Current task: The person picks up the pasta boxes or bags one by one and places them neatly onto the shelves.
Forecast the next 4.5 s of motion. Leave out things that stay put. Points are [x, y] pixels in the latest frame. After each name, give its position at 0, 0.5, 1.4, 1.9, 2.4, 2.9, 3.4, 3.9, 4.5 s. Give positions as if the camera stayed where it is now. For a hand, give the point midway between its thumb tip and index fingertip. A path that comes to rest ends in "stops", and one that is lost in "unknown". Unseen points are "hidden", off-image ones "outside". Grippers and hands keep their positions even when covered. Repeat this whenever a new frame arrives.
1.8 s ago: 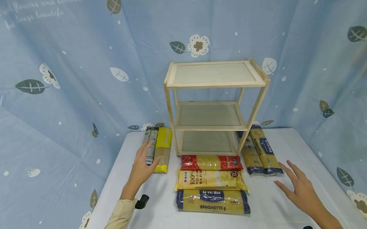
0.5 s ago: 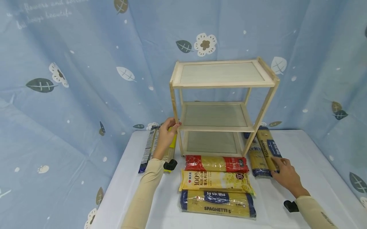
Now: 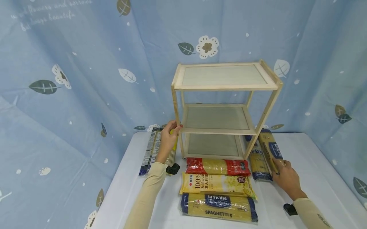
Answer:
La Sicilia spaghetti bag with blue ends: [272, 151] [278, 153] [301, 132] [319, 110] [324, 84] [285, 66] [255, 69] [250, 72] [252, 73]
right hand: [275, 167] [286, 166] [317, 146] [345, 122] [355, 95] [313, 67] [265, 74] [247, 82] [245, 84]

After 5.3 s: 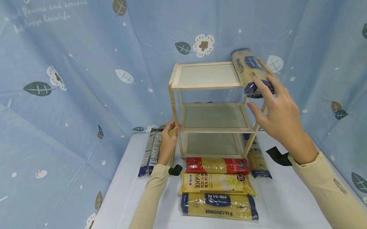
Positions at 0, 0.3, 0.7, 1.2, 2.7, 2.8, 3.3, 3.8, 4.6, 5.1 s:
slim blue and clear pasta bag: [257, 156] [257, 156] [257, 156] [257, 156] [255, 153] [255, 152] [255, 152] [255, 151] [274, 141] [287, 133]
right hand: [252, 91] [258, 99] [268, 108] [264, 133] [252, 162] [251, 161] [251, 159] [258, 162] [279, 151] [294, 142]

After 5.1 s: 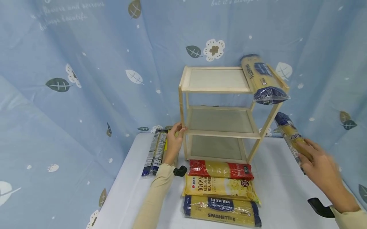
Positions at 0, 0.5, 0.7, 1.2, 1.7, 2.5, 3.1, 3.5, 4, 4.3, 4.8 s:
slim blue and clear pasta bag: [295, 140] [310, 123] [314, 113] [319, 86] [292, 70] [241, 69] [235, 72] [235, 73] [235, 74] [237, 75] [237, 75]
right hand: [301, 149] [322, 131] [330, 120] [334, 94] [306, 72] [247, 68] [238, 82] [233, 83] [225, 84] [229, 101] [235, 151]

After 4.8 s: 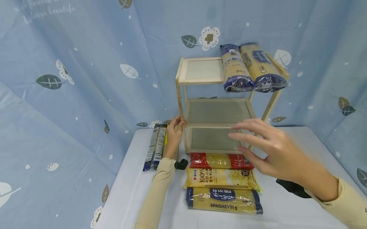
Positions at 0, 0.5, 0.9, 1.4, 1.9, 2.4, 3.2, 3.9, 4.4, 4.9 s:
La Sicilia spaghetti bag with blue ends: [224, 200] [224, 200] [224, 200] [224, 200] [224, 200] [223, 198] [223, 200] [221, 201] [222, 201] [227, 187]
right hand: [234, 144] [234, 180] [232, 193] [229, 201] [231, 207] [229, 211] [234, 214] [235, 214] [238, 214] [254, 200]

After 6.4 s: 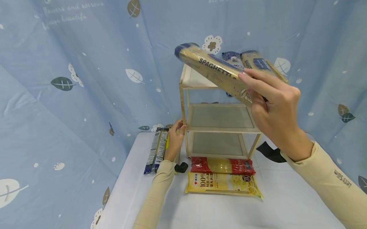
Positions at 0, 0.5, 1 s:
La Sicilia spaghetti bag with blue ends: [221, 73] [219, 63] hidden
right hand: [251, 79] [233, 55] unknown

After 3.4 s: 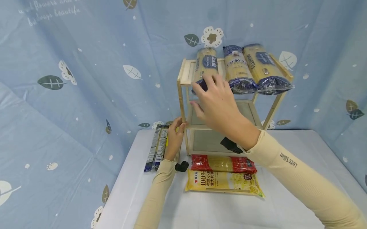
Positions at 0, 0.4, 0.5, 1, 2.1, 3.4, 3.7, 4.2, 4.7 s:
yellow pasta bag labelled 100%: [224, 182] [224, 182] [224, 182] [224, 182] [224, 182] [221, 184] [221, 185] [219, 189] [217, 190]
right hand: [189, 93] [192, 124] [194, 132] [208, 162] [224, 186] [235, 194] [234, 198] [234, 206] [235, 202]

